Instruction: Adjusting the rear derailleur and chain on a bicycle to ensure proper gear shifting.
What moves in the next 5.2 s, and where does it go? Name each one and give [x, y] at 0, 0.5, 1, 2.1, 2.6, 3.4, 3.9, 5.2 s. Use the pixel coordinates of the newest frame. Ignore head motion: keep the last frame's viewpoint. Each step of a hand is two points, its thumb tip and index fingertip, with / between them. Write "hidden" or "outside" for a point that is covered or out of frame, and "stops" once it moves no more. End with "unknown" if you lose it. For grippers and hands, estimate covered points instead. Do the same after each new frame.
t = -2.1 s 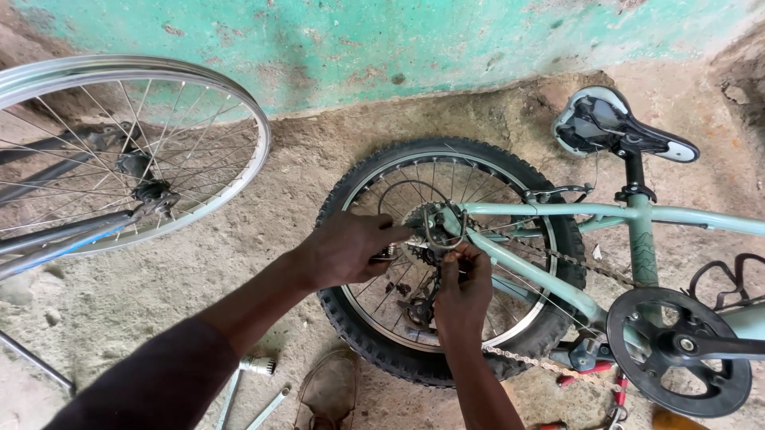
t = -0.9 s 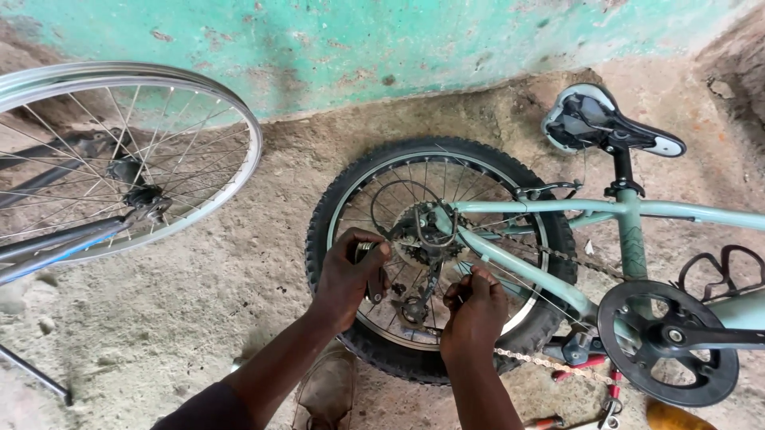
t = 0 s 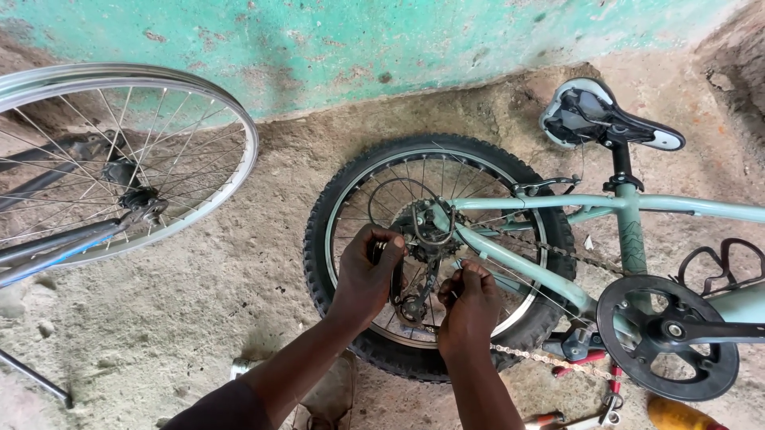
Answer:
mint green bicycle: [631, 240] [631, 240] [631, 240] [631, 240] [631, 240] [631, 240] [631, 240] [646, 212]
black folding hex key multi-tool: [391, 268] [400, 268] [397, 253] [385, 254] [374, 254] [375, 256] [289, 277] hidden
left hand: [401, 244]/[401, 245] [398, 230]/[406, 241] [407, 262]/[402, 239] [388, 260]/[395, 233] [362, 264]/[391, 239] [375, 265]/[387, 231] [305, 280]/[286, 271] [568, 176]/[518, 160]
right hand: [468, 269]/[464, 267] [467, 268]/[463, 267] [454, 263]/[448, 261] [393, 241]/[419, 229] [392, 250]/[412, 227] [414, 279]/[432, 233] [508, 253]/[496, 247] outside

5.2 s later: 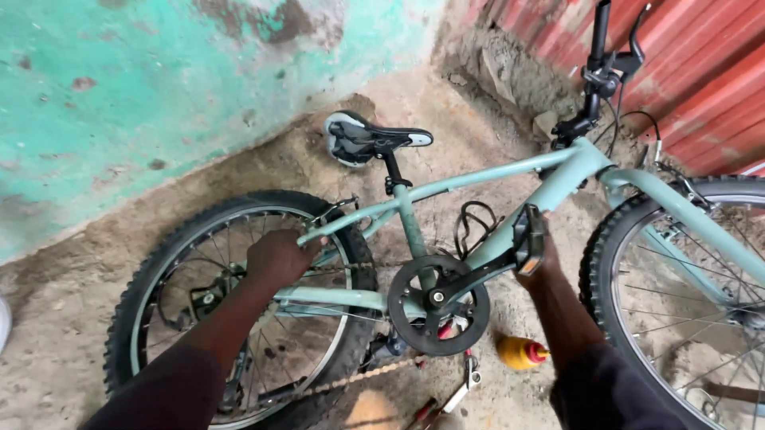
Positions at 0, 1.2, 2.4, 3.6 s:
mint green bicycle: [414, 233] [475, 258] [454, 264] [439, 263]
left hand: [324, 239]/[297, 239] [277, 314]/[241, 315] [263, 369]/[251, 353] [258, 368]/[230, 374]
right hand: [550, 224]/[534, 223] [721, 227]/[640, 198] [624, 222]/[591, 218] [548, 357]/[566, 334]

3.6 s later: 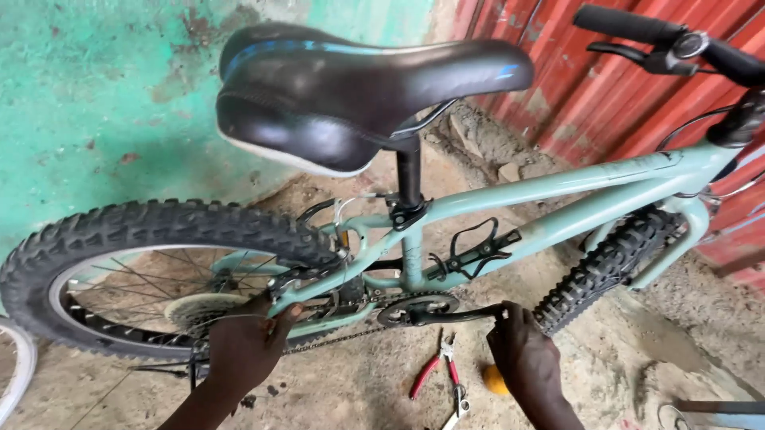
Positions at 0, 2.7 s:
mint green bicycle: [412, 256] [422, 288]
left hand: [297, 310]/[275, 322] [463, 152]/[437, 103]
right hand: [496, 329]/[506, 311] [421, 404]/[426, 396]

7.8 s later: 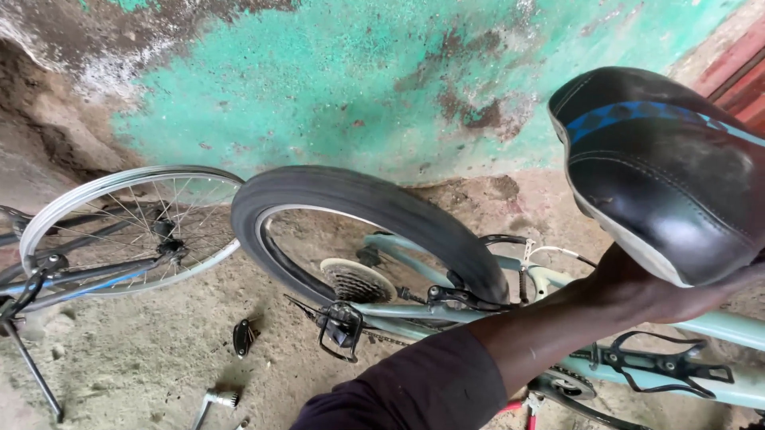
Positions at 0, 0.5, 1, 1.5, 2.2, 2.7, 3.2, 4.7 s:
mint green bicycle: [559, 325] [546, 324] [576, 319] [595, 326] [573, 315] [575, 322] [577, 324] [596, 366]
left hand: [762, 279]/outside [742, 270]/outside [736, 241]/[729, 216] [743, 263]/[724, 246] [498, 245]/[470, 234] [495, 245]/[477, 242] [501, 240]/[480, 243] [410, 252]/[409, 211]

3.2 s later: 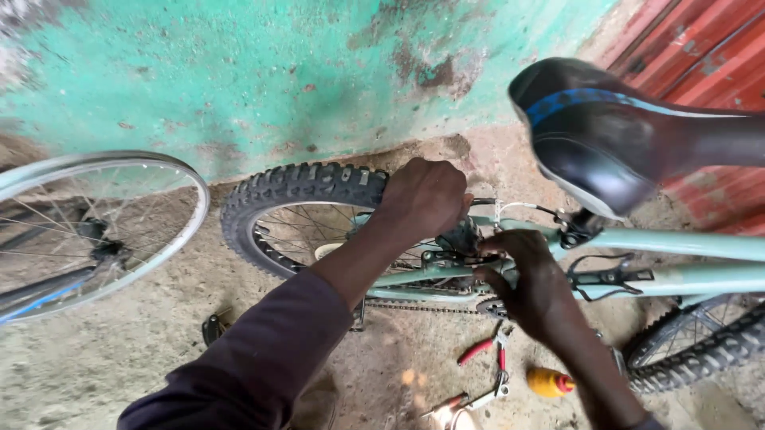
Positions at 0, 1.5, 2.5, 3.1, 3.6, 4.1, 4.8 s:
mint green bicycle: [544, 263] [568, 300] [552, 309] [547, 309] [555, 306] [566, 321] [548, 301]
left hand: [467, 193]/[446, 198] [378, 217]/[371, 174] [373, 216]/[372, 173] [380, 220]/[374, 179] [380, 220]/[370, 177] [356, 232]/[355, 201] [310, 302]/[318, 295]
right hand: [483, 274]/[490, 248] [693, 189]/[613, 184] [683, 192]/[600, 167] [689, 201]/[594, 168] [687, 199]/[594, 166] [691, 195]/[592, 169] [692, 193]/[590, 171]

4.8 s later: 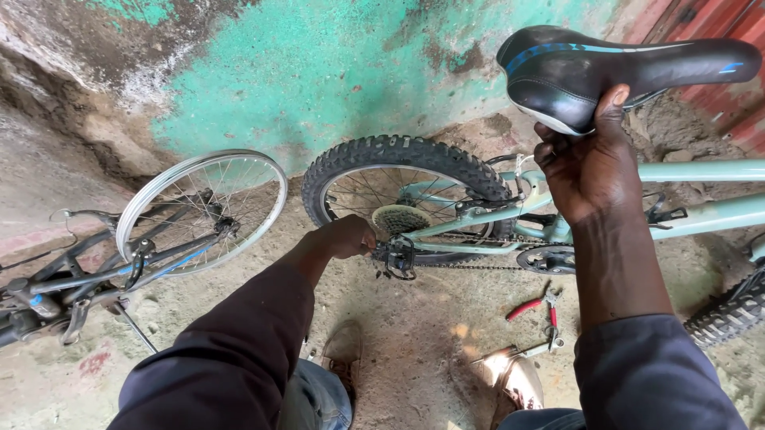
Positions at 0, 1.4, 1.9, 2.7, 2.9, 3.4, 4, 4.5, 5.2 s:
left hand: [363, 253]/[370, 249] [417, 230]/[420, 228] [419, 231]/[421, 223] [471, 252]/[469, 251] [471, 248]/[468, 249] [474, 247]/[469, 255] [476, 247]/[471, 256] [455, 292]/[437, 283] [460, 223]/[443, 218]
right hand: [630, 88]/[569, 94] [638, 85]/[576, 101] [645, 83]/[586, 102] [624, 86]/[565, 101] [627, 82]/[566, 95] [629, 80]/[569, 93] [623, 80]/[566, 93] [610, 79]/[555, 97] [623, 93]/[573, 111]

